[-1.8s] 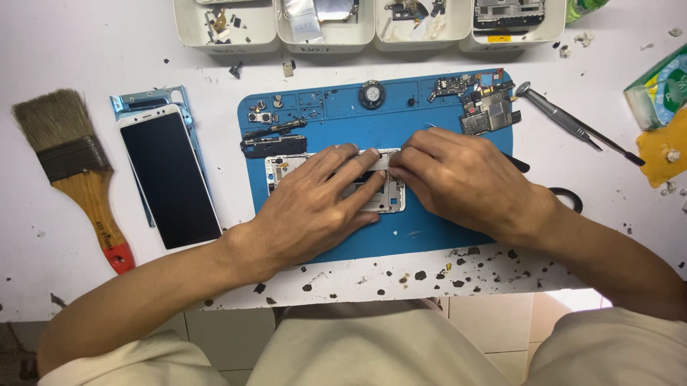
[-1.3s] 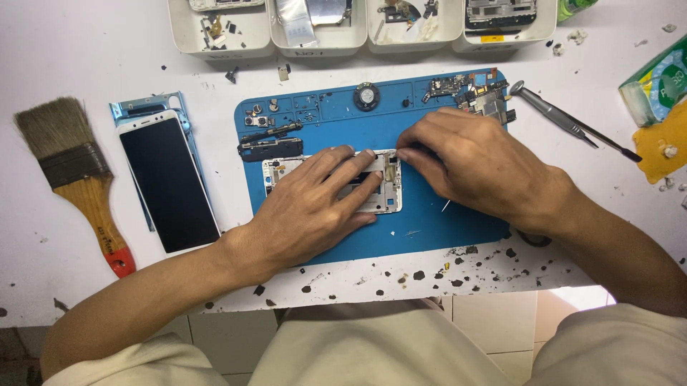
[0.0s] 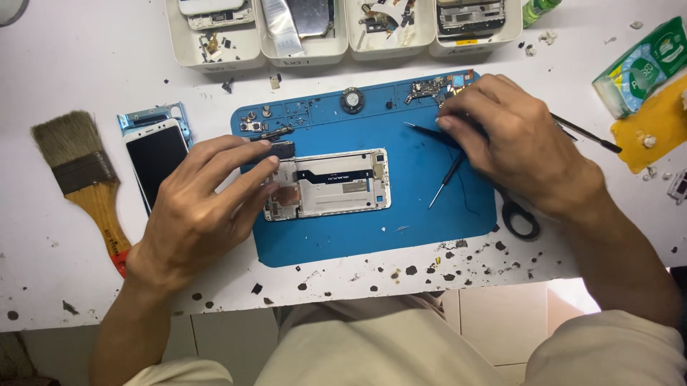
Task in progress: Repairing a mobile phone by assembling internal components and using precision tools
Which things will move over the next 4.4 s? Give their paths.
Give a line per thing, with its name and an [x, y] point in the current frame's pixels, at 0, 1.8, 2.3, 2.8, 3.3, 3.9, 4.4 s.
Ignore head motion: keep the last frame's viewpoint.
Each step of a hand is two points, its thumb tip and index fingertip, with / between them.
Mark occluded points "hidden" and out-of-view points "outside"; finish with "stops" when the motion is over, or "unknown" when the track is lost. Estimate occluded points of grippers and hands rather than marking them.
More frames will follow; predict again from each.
large crumpled white tissue: hidden outside [429, 192] [392, 168] [373, 200] [361, 196] [359, 195]
left hand: [275, 181]/[273, 161] [281, 181]/[271, 173] [425, 236]/[431, 131] [373, 212]/[373, 180] [360, 236]/[393, 183] [363, 205]/[378, 173] [370, 203]/[382, 166]
right hand: [440, 122]/[445, 110] outside [444, 188]/[428, 140] [402, 183]/[404, 75] [470, 180]/[477, 123] [526, 229]/[521, 172] [549, 234]/[533, 193]

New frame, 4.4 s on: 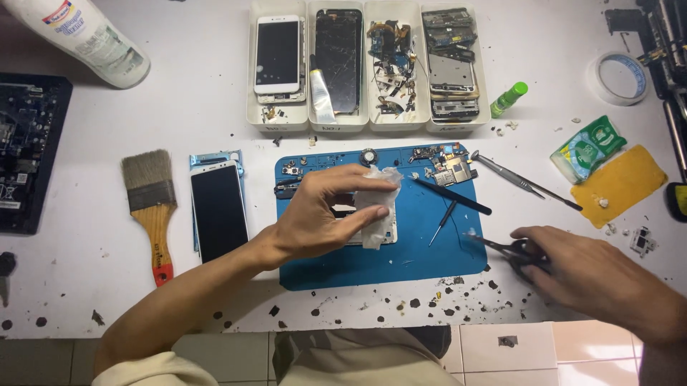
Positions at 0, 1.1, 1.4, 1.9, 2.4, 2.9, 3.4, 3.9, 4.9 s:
black-handled scissors: [513, 252] [432, 220] [434, 223] [432, 230] [425, 237] [513, 246] [505, 236] stops
large crumpled white tissue: [377, 207] [377, 222] [379, 227] [380, 235] [383, 241] [312, 188] [414, 214] [530, 172] [519, 160]
small white tissue piece: hidden hidden hidden hidden hidden [307, 136] [423, 162] [385, 162] [385, 206]
left hand: [385, 213]/[395, 186] [391, 219]/[400, 190] [394, 223]/[405, 195] [396, 232]/[411, 206] [396, 245]/[411, 198] [323, 187]/[313, 127] [420, 213]/[426, 163] [377, 180]/[392, 158] [378, 240]/[378, 209]
right hand: [533, 273]/[516, 237] [445, 258]/[407, 212] [440, 260]/[408, 215] [427, 263]/[429, 235] [435, 274]/[404, 228] [524, 270]/[519, 230] [455, 266]/[467, 189] [534, 177]/[551, 143] [389, 216]/[387, 208]

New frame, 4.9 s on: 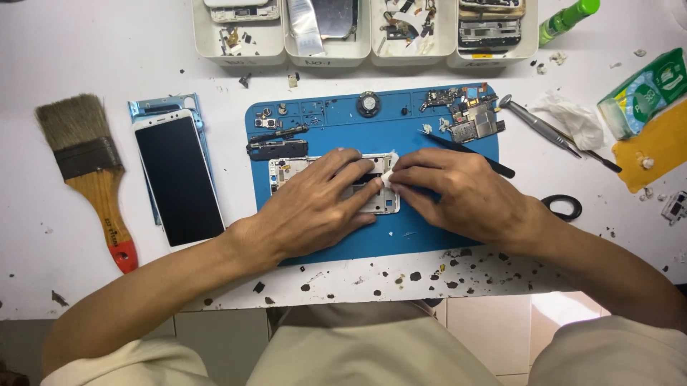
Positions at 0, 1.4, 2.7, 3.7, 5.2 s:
small white tissue piece: [389, 175] [384, 166] [400, 159] [386, 160] [381, 173]
right hand: [393, 188]/[390, 178] [385, 154]/[383, 143] [402, 162]/[397, 151] [394, 161]/[393, 173] [383, 175]/[386, 160]

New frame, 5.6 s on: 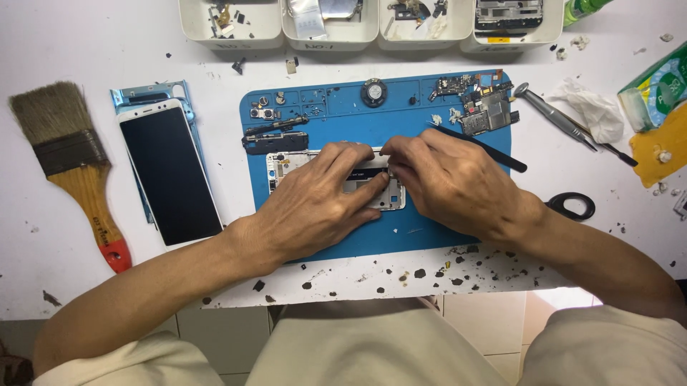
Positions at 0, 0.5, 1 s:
right hand: [392, 162]/[393, 152] [394, 163]/[394, 148] [396, 189]/[393, 162]

